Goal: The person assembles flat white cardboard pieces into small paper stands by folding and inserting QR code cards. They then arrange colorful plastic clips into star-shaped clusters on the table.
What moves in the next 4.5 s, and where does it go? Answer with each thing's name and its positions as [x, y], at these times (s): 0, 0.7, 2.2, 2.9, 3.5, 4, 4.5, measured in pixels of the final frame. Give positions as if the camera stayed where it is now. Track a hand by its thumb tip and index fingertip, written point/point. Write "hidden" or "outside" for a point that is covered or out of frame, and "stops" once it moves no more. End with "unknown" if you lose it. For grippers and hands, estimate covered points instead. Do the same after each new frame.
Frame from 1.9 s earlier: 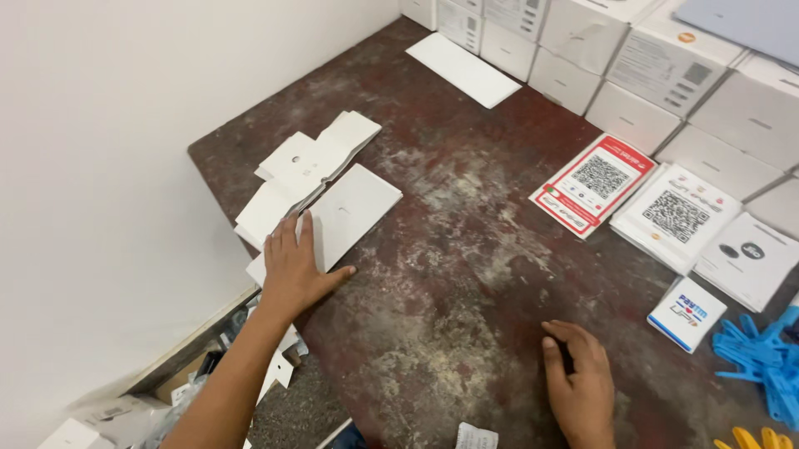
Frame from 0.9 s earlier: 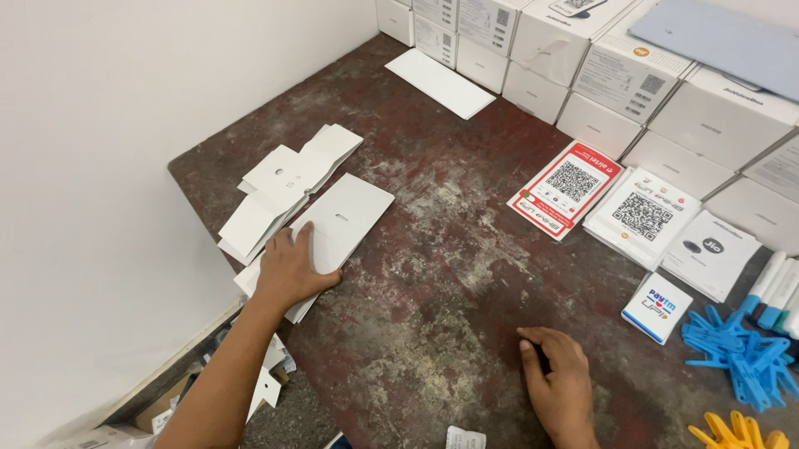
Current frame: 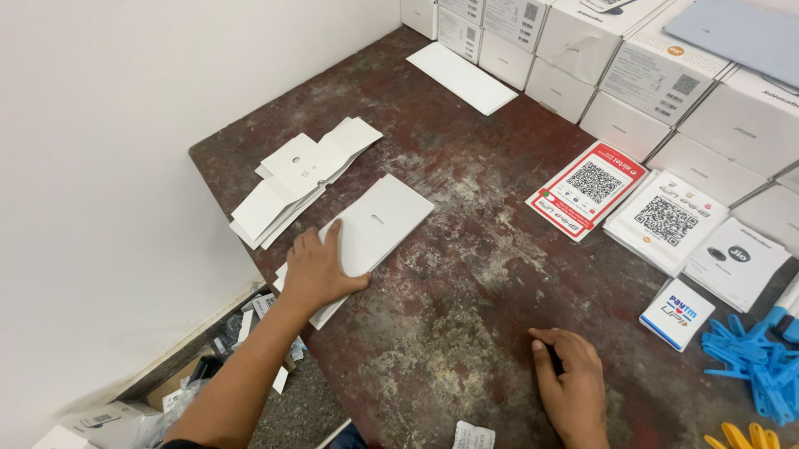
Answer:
stack of white rectangular cardboard pieces with cutout: [360, 243] [474, 326] [458, 230] [512, 169] [521, 159] [530, 170] [530, 170]
left hand: [366, 281]/[335, 222] [446, 367]/[493, 300] [395, 255]/[392, 246] [480, 188]/[481, 175] [497, 182]/[463, 178] [341, 210]/[272, 160] [317, 209]/[269, 168]
right hand: [536, 344]/[536, 333] [556, 342]/[606, 314] [568, 346]/[602, 323] [560, 339]/[581, 317] [563, 336]/[582, 314] [566, 343]/[584, 325] [566, 344]/[578, 328]

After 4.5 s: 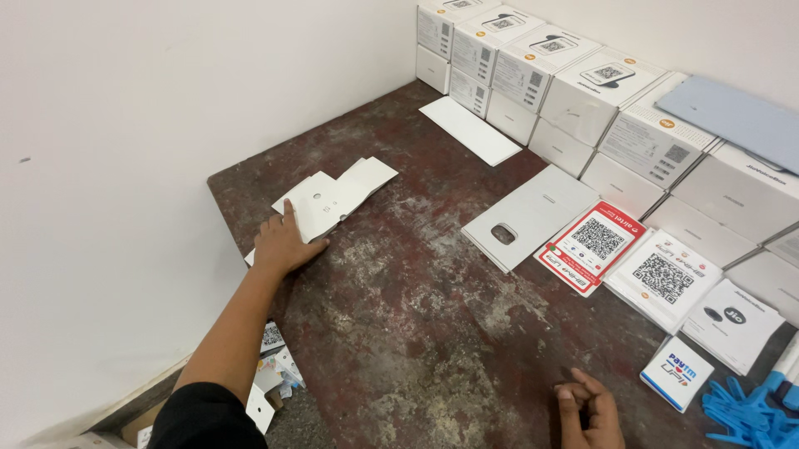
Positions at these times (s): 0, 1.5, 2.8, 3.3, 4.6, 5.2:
stack of white cross-shaped cardboard pieces: [322, 206] [480, 176] [472, 183] stops
left hand: [326, 244]/[283, 202] [485, 211]/[454, 173] [531, 448]/[544, 398] outside outside outside
right hand: [565, 390]/[576, 375] [551, 380]/[554, 366] [572, 386]/[572, 374] outside outside outside

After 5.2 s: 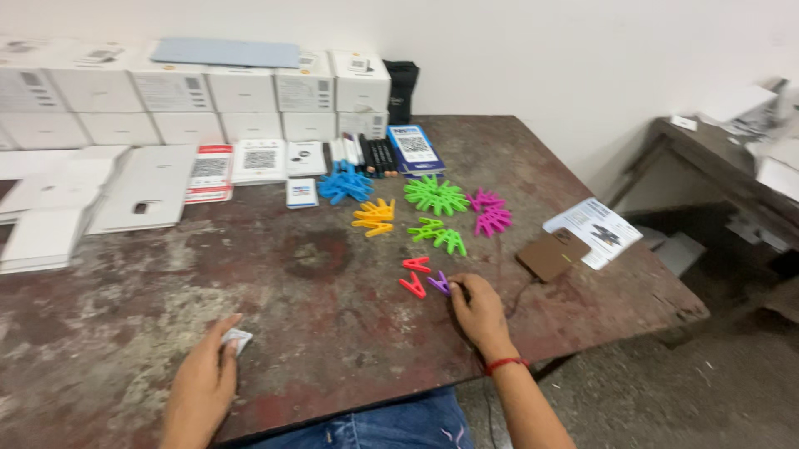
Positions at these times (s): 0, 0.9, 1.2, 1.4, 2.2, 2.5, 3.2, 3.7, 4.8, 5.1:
brown phone: [553, 254] [553, 254] [553, 254] [553, 254] [553, 254] [572, 264] [563, 266] stops
left hand: [232, 346]/[234, 318] [39, 420]/[27, 407] [13, 441]/outside [31, 422]/outside [287, 338]/[282, 307] [286, 339]/[284, 311] [287, 344]/[286, 317] stops
right hand: [454, 288]/[456, 282] [454, 298]/[454, 292] [453, 294]/[452, 286] [444, 286]/[452, 262] [524, 213]/[547, 214] [536, 213]/[548, 222] [421, 275]/[432, 241] [443, 290]/[448, 263] [356, 203]/[359, 185] [358, 198]/[356, 191]

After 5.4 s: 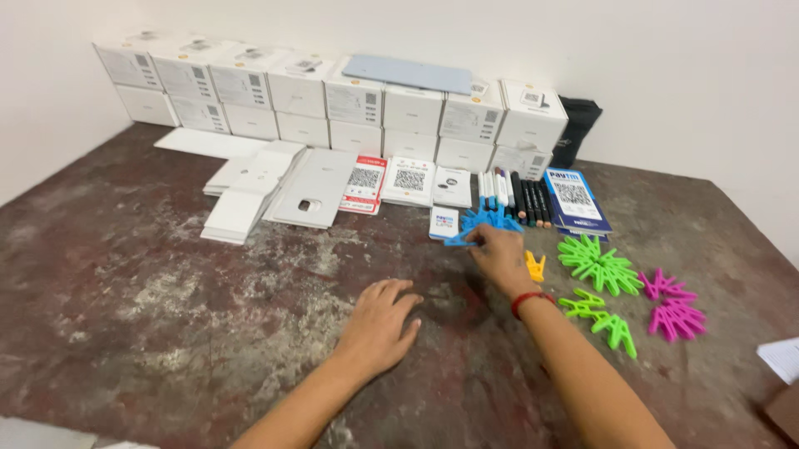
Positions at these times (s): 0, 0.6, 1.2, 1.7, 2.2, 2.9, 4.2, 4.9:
blue plastic clip: [459, 239] [413, 245] [400, 236] [409, 235] [415, 241] [416, 239] stops
blue plastic clip: hidden hidden hidden [445, 246] [430, 250] [421, 249] [420, 242] [422, 241]
left hand: [416, 324]/[414, 299] [417, 249]/[413, 234] [408, 249]/[399, 234] [402, 247]/[404, 232] [405, 249]/[407, 245] [415, 263]/[419, 244] [409, 248]/[414, 237] [406, 248]/[412, 240]
right hand: [468, 247]/[470, 238] [500, 213]/[504, 203] [499, 221]/[499, 211] [461, 250]/[449, 232] [441, 255]/[441, 238] [483, 222]/[484, 206] [443, 276]/[441, 262] [432, 264]/[436, 257]

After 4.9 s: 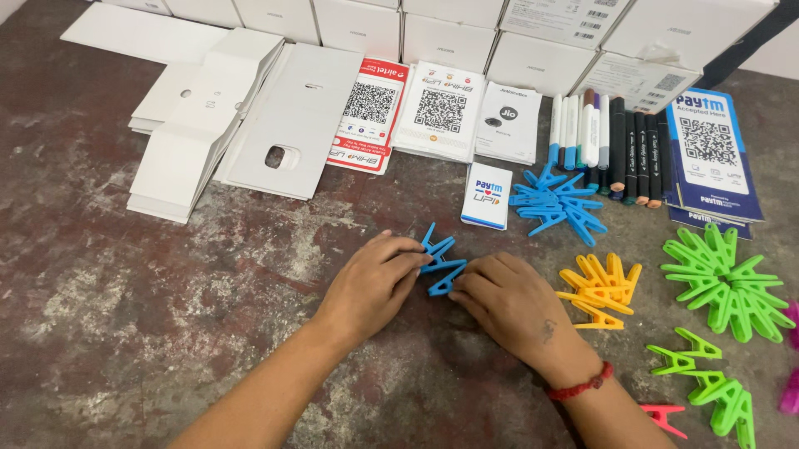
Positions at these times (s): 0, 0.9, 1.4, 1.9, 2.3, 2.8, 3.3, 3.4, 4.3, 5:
blue plastic clip: hidden [431, 284] [401, 238] [404, 263] [401, 269] [410, 249] stops
blue plastic clip: hidden hidden hidden [490, 319] [479, 322] [470, 329] [446, 298] [441, 293] [455, 294] [455, 294]
left hand: [416, 270]/[427, 257] [432, 288]/[433, 248] [393, 248]/[398, 212] [397, 274]/[377, 218] [393, 291]/[397, 262] [392, 266]/[395, 247] [398, 268]/[405, 253] [397, 271]/[406, 254] [414, 297]/[419, 286] [410, 292]/[414, 284]
right hand: [454, 300]/[462, 289] [472, 278]/[471, 253] [558, 200]/[547, 178] [482, 327]/[485, 302] [509, 322]/[490, 305] [487, 339]/[479, 319] [458, 313]/[455, 297] [452, 307]/[448, 291] [540, 234]/[531, 186] [553, 255]/[532, 212]

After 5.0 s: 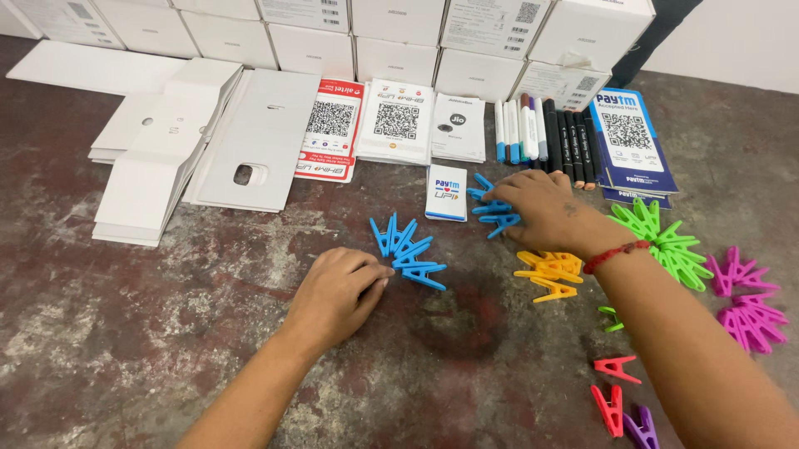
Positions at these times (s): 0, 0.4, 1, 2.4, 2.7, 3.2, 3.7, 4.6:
bunch of blue plastic clips: [494, 208] [490, 211] [483, 305] [411, 314] stops
bunch of blue plastic clips: hidden hidden [524, 201] [524, 201] [524, 201] [521, 199] [519, 206] [323, 277]
left hand: [383, 282]/[386, 274] [383, 282]/[386, 273] [383, 282]/[386, 273] [401, 361]/[396, 315] [414, 355]/[404, 305] [398, 329]/[387, 308] [397, 326]/[392, 312] [269, 281]/[285, 255]
right hand: [509, 237]/[487, 200] [495, 240]/[485, 206] [495, 341]/[478, 304] [447, 311]/[431, 296] [459, 291]/[447, 280] [526, 221]/[520, 170] [523, 234]/[519, 183] [366, 285]/[343, 282]

